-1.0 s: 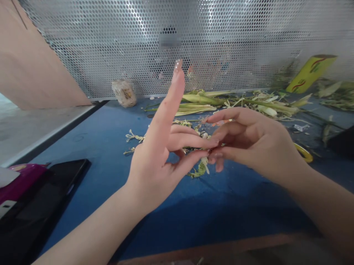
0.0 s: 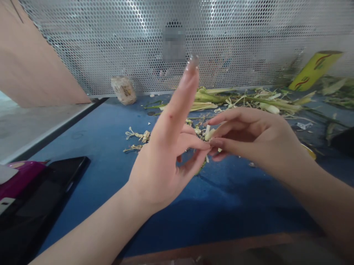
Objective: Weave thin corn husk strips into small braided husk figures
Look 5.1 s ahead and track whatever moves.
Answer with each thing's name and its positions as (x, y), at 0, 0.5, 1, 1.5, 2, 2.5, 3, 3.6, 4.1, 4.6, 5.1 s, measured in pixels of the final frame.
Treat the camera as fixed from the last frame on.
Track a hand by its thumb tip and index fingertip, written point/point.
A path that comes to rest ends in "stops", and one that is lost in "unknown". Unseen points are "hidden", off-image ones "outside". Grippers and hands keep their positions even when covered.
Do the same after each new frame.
green braided husk figure: (206, 153) (207, 157) (206, 158) (206, 158) (202, 162) (202, 165) (198, 170) (200, 176) (200, 171) stops
left hand: (195, 158)/(207, 130) (204, 156)/(234, 133) (201, 158)/(230, 144) (210, 151)/(191, 107) (210, 149)/(189, 108) (209, 148)/(188, 110) (207, 145)/(189, 114) (206, 150)/(188, 122) (207, 150)/(189, 118) (205, 155)/(196, 116) (203, 155)/(194, 113)
right hand: (216, 143)/(211, 125) (214, 145)/(211, 131) (214, 147)/(215, 135) (214, 144)/(215, 133) (214, 138)/(218, 128) (214, 141)/(222, 131) (214, 144)/(221, 134) (221, 149)/(220, 143) (220, 151)/(220, 144) (221, 154)/(221, 150) (219, 151)/(216, 148)

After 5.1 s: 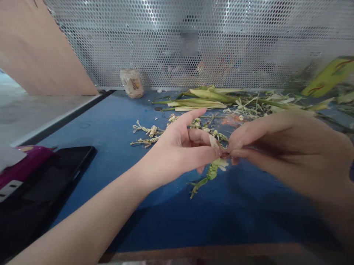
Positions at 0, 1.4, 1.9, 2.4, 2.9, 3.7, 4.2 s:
green braided husk figure: (213, 169) (212, 168) (213, 172) (218, 170) (221, 175) (218, 175) (217, 174)
left hand: (221, 152)/(210, 109) (221, 154)/(204, 105) (223, 154)/(204, 105) (226, 157)/(215, 97) (223, 157)/(210, 101) (223, 154)/(203, 97) (222, 154)/(200, 92)
right hand: (237, 150)/(237, 147) (238, 147)/(231, 152) (234, 146)/(231, 151) (236, 146)/(229, 149) (236, 150)/(228, 155) (238, 152)/(224, 154) (243, 154)/(224, 154)

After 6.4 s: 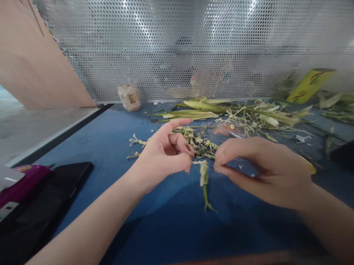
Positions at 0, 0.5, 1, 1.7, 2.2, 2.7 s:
green braided husk figure: (205, 181) (202, 174) (189, 183) (194, 172) (201, 154) (203, 152)
left hand: (192, 157)/(192, 120) (197, 143)/(182, 108) (180, 131)/(169, 112) (184, 151)/(197, 134) (194, 160)/(201, 134) (190, 156)/(199, 150)
right hand: (225, 168)/(221, 168) (203, 149)/(207, 135) (200, 146)/(206, 131) (200, 174)/(197, 174) (214, 158)/(211, 157) (215, 158)/(214, 156)

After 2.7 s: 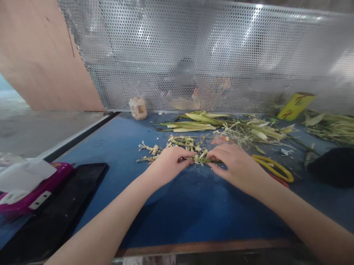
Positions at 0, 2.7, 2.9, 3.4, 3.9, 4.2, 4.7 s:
green braided husk figure: (202, 158) (204, 163) (204, 163) (205, 163) (206, 163) (207, 164) (203, 168)
red and yellow scissors: (269, 167) (254, 230) (245, 225) (232, 221) (233, 221) (234, 221) (257, 189)
left hand: (192, 161)/(198, 157) (191, 157)/(191, 142) (191, 158)/(193, 142) (190, 159)/(196, 147) (191, 159)/(199, 146) (189, 160)/(201, 144) (190, 154)/(197, 142)
right hand: (211, 164)/(211, 162) (239, 186)/(228, 253) (229, 178)/(215, 236) (222, 176)/(204, 232) (222, 177)/(211, 230) (222, 182)/(225, 228) unknown

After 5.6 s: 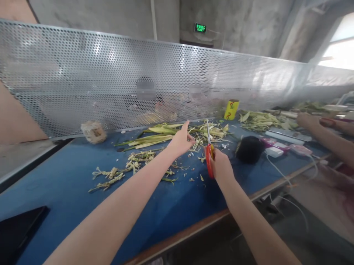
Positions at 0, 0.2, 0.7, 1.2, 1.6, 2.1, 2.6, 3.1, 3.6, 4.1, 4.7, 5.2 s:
green braided husk figure: (166, 179) (166, 179) (166, 179) (156, 176) (150, 167) (149, 165) (148, 163) (145, 165) (145, 165) (146, 164) hidden hidden
red and yellow scissors: (210, 154) (209, 155) (206, 160) (186, 172) stops
left hand: (197, 143)/(190, 127) (183, 158)/(181, 136) (152, 179)/(164, 163) (142, 174)/(152, 156) (140, 167)/(126, 144) (145, 170)/(133, 147) (136, 166)/(126, 146) (142, 167)/(132, 146) (139, 163)/(127, 146) (130, 160)/(123, 148) (144, 174)/(147, 165) (142, 175)/(146, 170)
right hand: (205, 151)/(209, 158) (205, 151)/(208, 158) (201, 159)/(207, 154) (154, 174)/(160, 172) (149, 165)/(152, 169) (148, 165)/(144, 165) (149, 163)/(144, 154) (147, 168)/(148, 170) (149, 166)/(151, 169) (156, 156)/(155, 155) (149, 149)/(150, 144) (140, 146)/(142, 142)

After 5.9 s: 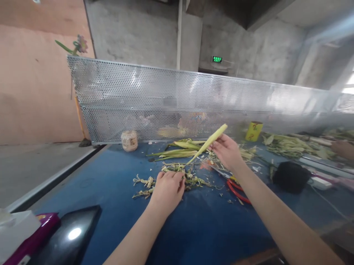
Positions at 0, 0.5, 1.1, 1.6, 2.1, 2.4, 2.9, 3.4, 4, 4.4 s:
long pale corn husk leaf: (210, 141) (199, 164) (188, 165) (185, 168) (189, 173) (184, 171) (167, 185) (159, 192) hidden (185, 209)
left hand: (181, 179)/(184, 175) (180, 168)/(168, 156) (177, 166)/(165, 155) (179, 166)/(163, 148) (176, 164)/(165, 150) (176, 166)/(161, 151) (177, 169)/(166, 154) (179, 173)/(171, 157) (179, 162)/(162, 142) (190, 174)/(180, 159)
right hand: (211, 141)/(212, 140) (191, 171)/(190, 172) (186, 162)/(185, 163) (185, 155)/(182, 159) (191, 161)/(188, 164) (184, 160)/(181, 161) (184, 166)/(181, 165) (186, 170)/(183, 169) (183, 155)/(193, 158) (192, 173)/(202, 177)

